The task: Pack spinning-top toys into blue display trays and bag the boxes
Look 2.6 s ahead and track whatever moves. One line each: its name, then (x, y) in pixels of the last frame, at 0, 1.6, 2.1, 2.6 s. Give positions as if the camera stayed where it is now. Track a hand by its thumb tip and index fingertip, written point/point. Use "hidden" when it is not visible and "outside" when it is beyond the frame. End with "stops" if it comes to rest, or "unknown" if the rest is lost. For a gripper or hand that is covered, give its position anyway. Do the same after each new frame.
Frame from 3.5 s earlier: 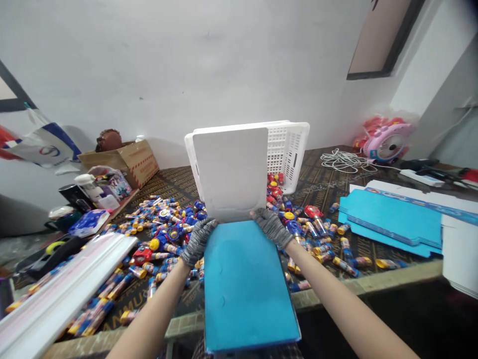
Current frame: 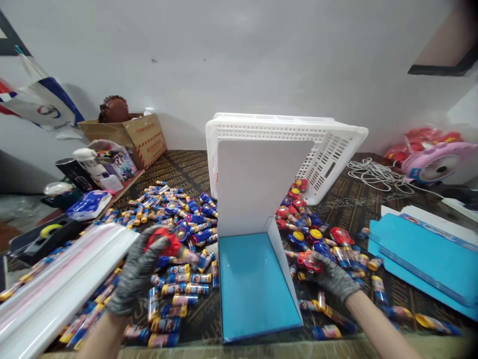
red spinning-top toy: (308, 261) (252, 234) stops
red spinning-top toy: (341, 236) (341, 236) (358, 225) (302, 226)
right hand: (310, 254)/(309, 254) (299, 224)/(306, 210) (346, 228)/(349, 221) (297, 232)/(300, 215)

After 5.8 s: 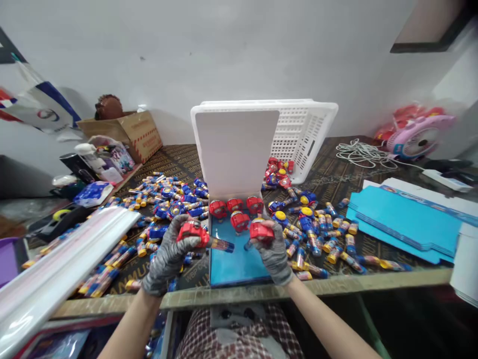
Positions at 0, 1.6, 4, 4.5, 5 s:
red spinning-top toy: (261, 232) (241, 237) stops
red spinning-top toy: (195, 235) (248, 264) stops
blue spinning-top toy: hidden (164, 206) (218, 220) stops
blue spinning-top toy: hidden hidden (166, 225) (151, 226) (208, 254)
blue spinning-top toy: hidden hidden hidden (316, 215) (285, 237)
left hand: (201, 235)/(194, 220) (174, 199)/(171, 198) unknown

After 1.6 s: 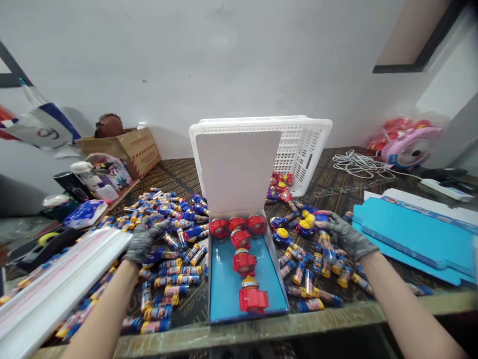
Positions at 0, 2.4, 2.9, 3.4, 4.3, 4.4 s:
blue spinning-top toy: (158, 229) (217, 245) stops
blue spinning-top toy: hidden (160, 250) (144, 253) (206, 286) (209, 265) (211, 266)
blue spinning-top toy: hidden hidden (320, 234) (289, 258) (308, 238) (299, 241)

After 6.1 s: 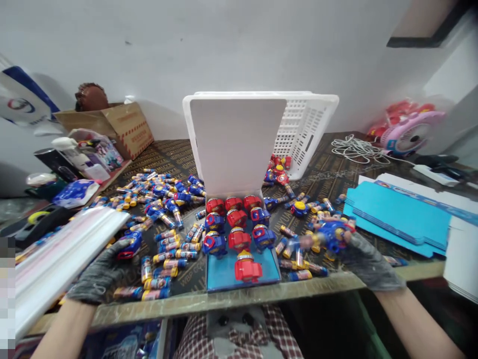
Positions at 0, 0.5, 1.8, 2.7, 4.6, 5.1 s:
blue display box with lid: (239, 229) (239, 229) (239, 230) (243, 235) (248, 218) (221, 218)
blue spinning-top toy: (163, 240) (154, 275) (216, 267) (216, 267) hidden hidden
blue spinning-top toy: (331, 235) (279, 269) (274, 262) (274, 262) hidden hidden
right hand: (336, 233)/(321, 227) (286, 277)/(269, 263) (326, 208)/(280, 216) (279, 239)/(280, 238) (231, 184)/(232, 176) (211, 199)/(205, 184)

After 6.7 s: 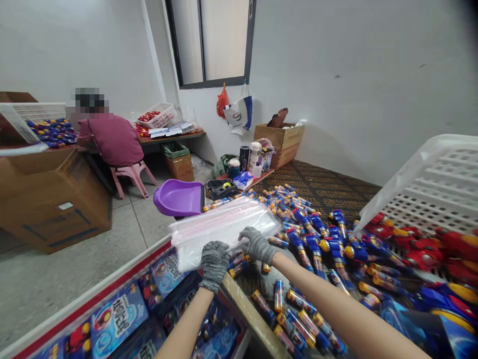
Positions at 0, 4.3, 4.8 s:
blue display box with lid: (422, 334) hidden outside
clear plastic bag: (224, 234) hidden outside

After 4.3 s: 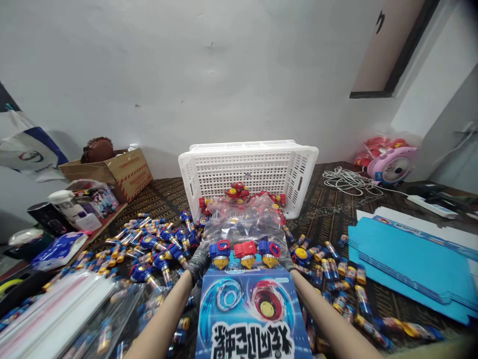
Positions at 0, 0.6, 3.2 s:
clear plastic bag: hidden (236, 230) (249, 319)

